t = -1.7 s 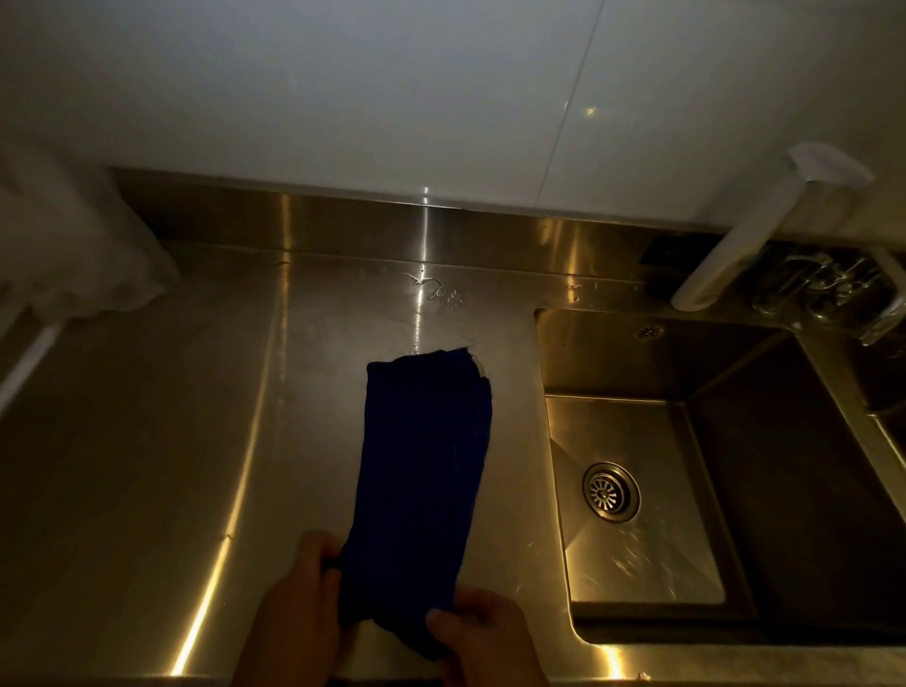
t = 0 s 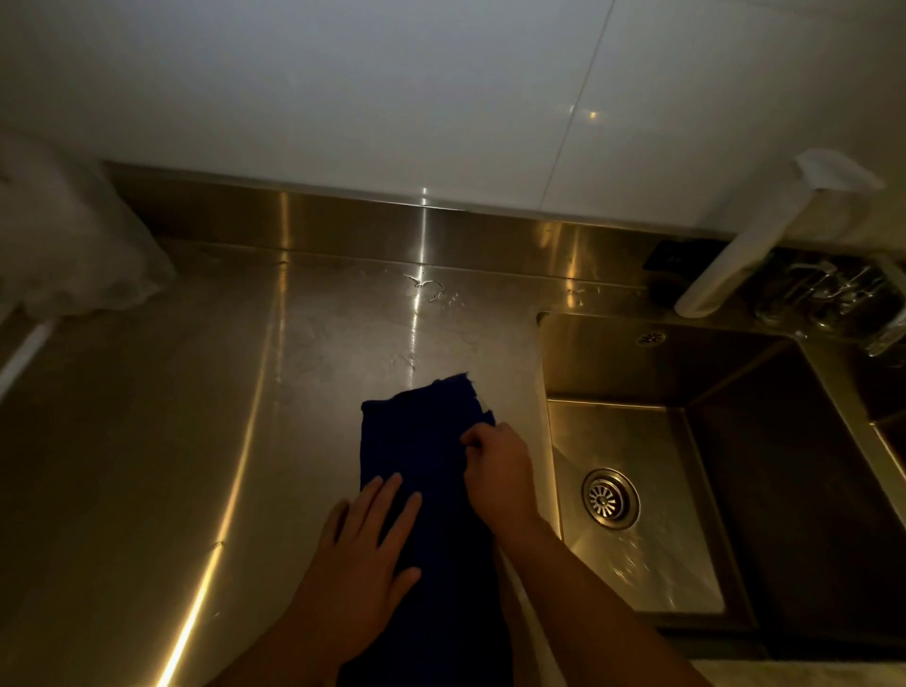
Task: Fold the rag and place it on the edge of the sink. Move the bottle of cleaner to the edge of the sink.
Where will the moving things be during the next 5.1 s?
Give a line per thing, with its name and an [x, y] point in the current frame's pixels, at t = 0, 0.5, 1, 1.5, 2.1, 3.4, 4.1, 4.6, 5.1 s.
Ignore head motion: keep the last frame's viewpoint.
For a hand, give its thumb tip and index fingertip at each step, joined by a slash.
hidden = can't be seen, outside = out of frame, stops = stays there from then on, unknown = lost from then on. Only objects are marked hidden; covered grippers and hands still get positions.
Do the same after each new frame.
dark blue rag: [429, 535] [425, 539] [428, 540] [426, 458] [424, 446] [455, 532] stops

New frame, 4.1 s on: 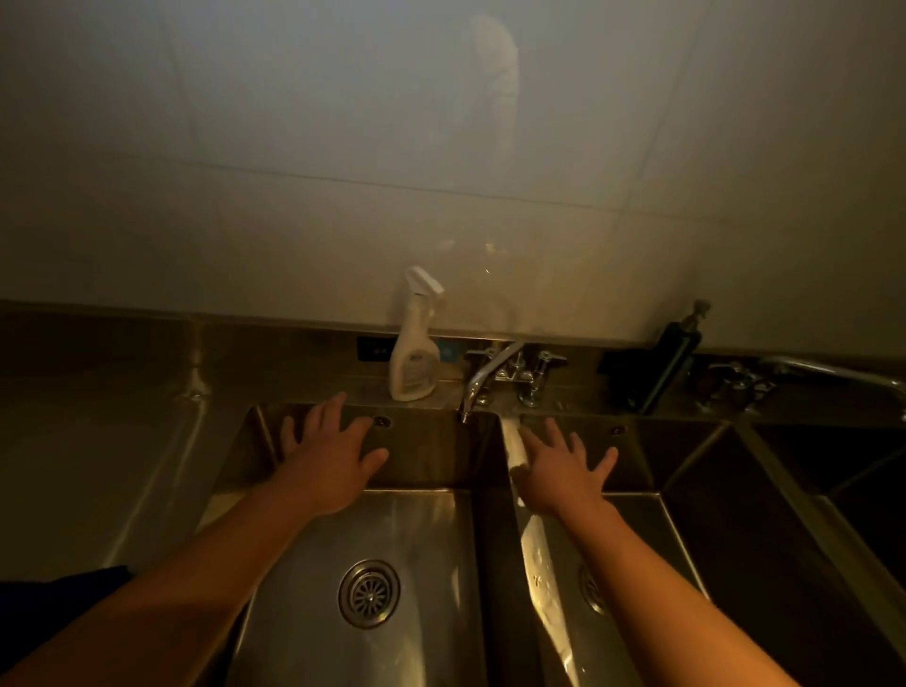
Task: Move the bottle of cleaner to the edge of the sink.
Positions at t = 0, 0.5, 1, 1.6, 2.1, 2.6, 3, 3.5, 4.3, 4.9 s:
white spray bottle: [415, 339] [415, 339] [418, 336] [413, 339] [384, 384] [368, 433] [312, 455] [220, 462] [64, 432] [9, 453]
dark green pump bottle: [668, 363] [668, 363] [673, 359] [663, 366] [597, 438] [523, 473] [466, 485] [374, 492] [237, 466] [126, 473]
left hand: [384, 444]/[373, 412] [432, 401]/[423, 372] [428, 374]/[389, 340] [433, 358]/[408, 334] [414, 392]/[374, 368] [400, 446]/[364, 409] [346, 470]/[305, 428] [243, 475]/[216, 429] [81, 440]/[61, 400] [26, 459]/[12, 413]
right hand: [513, 461]/[521, 414] [624, 436]/[618, 390] [654, 369]/[700, 358] [641, 363]/[664, 351] [579, 437]/[600, 415] [501, 483]/[523, 444] [436, 498]/[463, 455] [326, 504]/[372, 458] [173, 476]/[219, 432] [52, 486]/[99, 442]

